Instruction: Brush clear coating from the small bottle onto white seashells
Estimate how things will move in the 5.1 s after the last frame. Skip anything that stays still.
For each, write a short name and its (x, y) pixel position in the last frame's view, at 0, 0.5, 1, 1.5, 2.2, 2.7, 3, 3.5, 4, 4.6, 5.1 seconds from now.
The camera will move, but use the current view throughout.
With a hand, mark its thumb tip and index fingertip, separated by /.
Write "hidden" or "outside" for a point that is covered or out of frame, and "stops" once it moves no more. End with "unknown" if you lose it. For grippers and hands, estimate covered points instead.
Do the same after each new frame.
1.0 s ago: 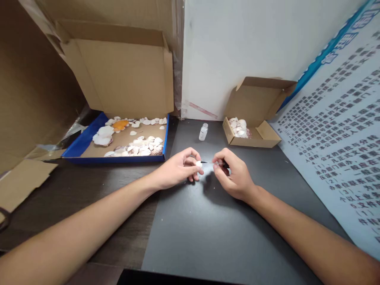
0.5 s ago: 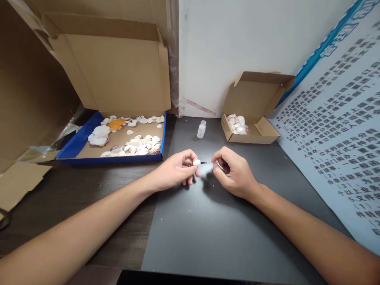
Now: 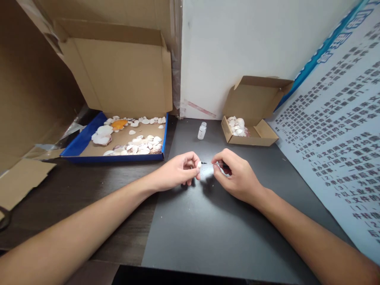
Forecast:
small brush with black cap handle: (216, 164) (216, 164) (214, 167) (218, 165) (213, 172) (217, 168) (219, 166) (216, 168) stops
left hand: (203, 170)/(198, 168) (205, 167)/(199, 169) (204, 171)/(198, 171) (202, 172)/(197, 171) (202, 172)/(197, 172) (207, 171)/(199, 171) (208, 170)/(199, 170) (207, 169)/(200, 169) (206, 167)/(202, 170) (206, 168)/(201, 170) (211, 170)/(201, 172)
right hand: (216, 168)/(213, 167) (218, 168)/(215, 168) (215, 169)/(212, 170) (219, 167)/(215, 170) (215, 172)/(210, 175) (217, 170)/(212, 173) (219, 169)/(214, 171) (218, 170)/(213, 172) (218, 168)/(213, 170) (217, 171)/(211, 172) (217, 172)/(212, 175)

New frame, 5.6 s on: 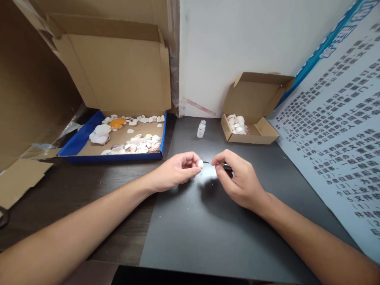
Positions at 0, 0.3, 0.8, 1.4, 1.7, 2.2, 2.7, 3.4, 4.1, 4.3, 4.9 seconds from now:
right hand: (219, 166)/(214, 169) (216, 173)/(211, 176) (223, 166)/(218, 169) (220, 168)/(214, 172) (222, 165)/(218, 168) (220, 167)/(215, 170) (221, 167)/(216, 168) (220, 169)/(215, 174) (222, 169)/(215, 175) (222, 170)/(215, 175) (224, 163)/(219, 165)

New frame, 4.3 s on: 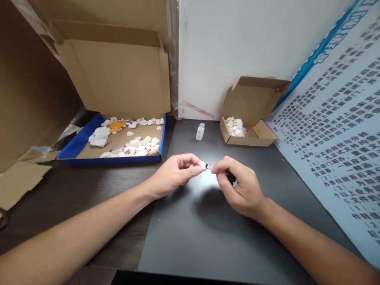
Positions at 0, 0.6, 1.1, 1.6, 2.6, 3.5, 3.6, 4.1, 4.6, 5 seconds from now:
right hand: (221, 172)/(215, 178) (223, 165)/(218, 168) (221, 170)/(217, 175) (224, 166)/(220, 170) (221, 171)/(215, 177) (224, 172)/(219, 177) (221, 169)/(216, 176) (224, 171)/(219, 176) (221, 170)/(216, 174) (220, 169)/(215, 174)

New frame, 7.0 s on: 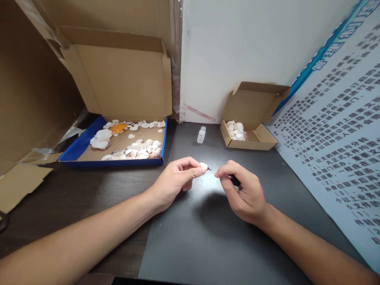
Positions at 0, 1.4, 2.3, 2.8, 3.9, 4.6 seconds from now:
left hand: (208, 168)/(200, 175) (206, 165)/(202, 172) (205, 164)/(200, 172) (207, 167)/(201, 175) (200, 171)/(197, 173) (201, 173)/(199, 174)

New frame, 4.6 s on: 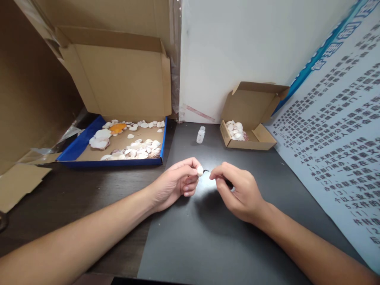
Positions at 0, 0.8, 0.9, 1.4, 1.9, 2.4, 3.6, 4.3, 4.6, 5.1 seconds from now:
small brush with black cap handle: (218, 177) (221, 171) (221, 172) (223, 171) (225, 169) (224, 170) (215, 177) stops
right hand: (220, 178)/(212, 183) (212, 182)/(212, 183) (212, 183)/(212, 183) (213, 180)/(210, 182) (219, 180)/(219, 184) (219, 181)/(219, 187) (213, 187)/(214, 195) (216, 183)/(218, 189) (213, 189)/(212, 193) (214, 187)/(212, 190)

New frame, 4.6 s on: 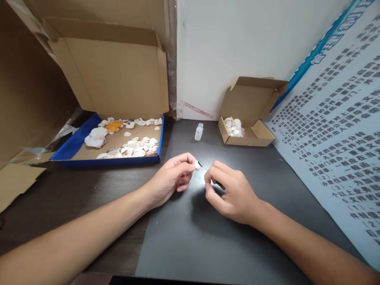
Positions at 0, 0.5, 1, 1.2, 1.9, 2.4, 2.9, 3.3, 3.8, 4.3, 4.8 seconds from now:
left hand: (199, 167)/(194, 168) (196, 165)/(193, 167) (194, 166)/(191, 167) (195, 166)/(191, 168) (195, 168)/(190, 169) (195, 170)/(190, 169) (192, 173)/(189, 170) (196, 171)/(192, 171) (201, 168)/(197, 171) stops

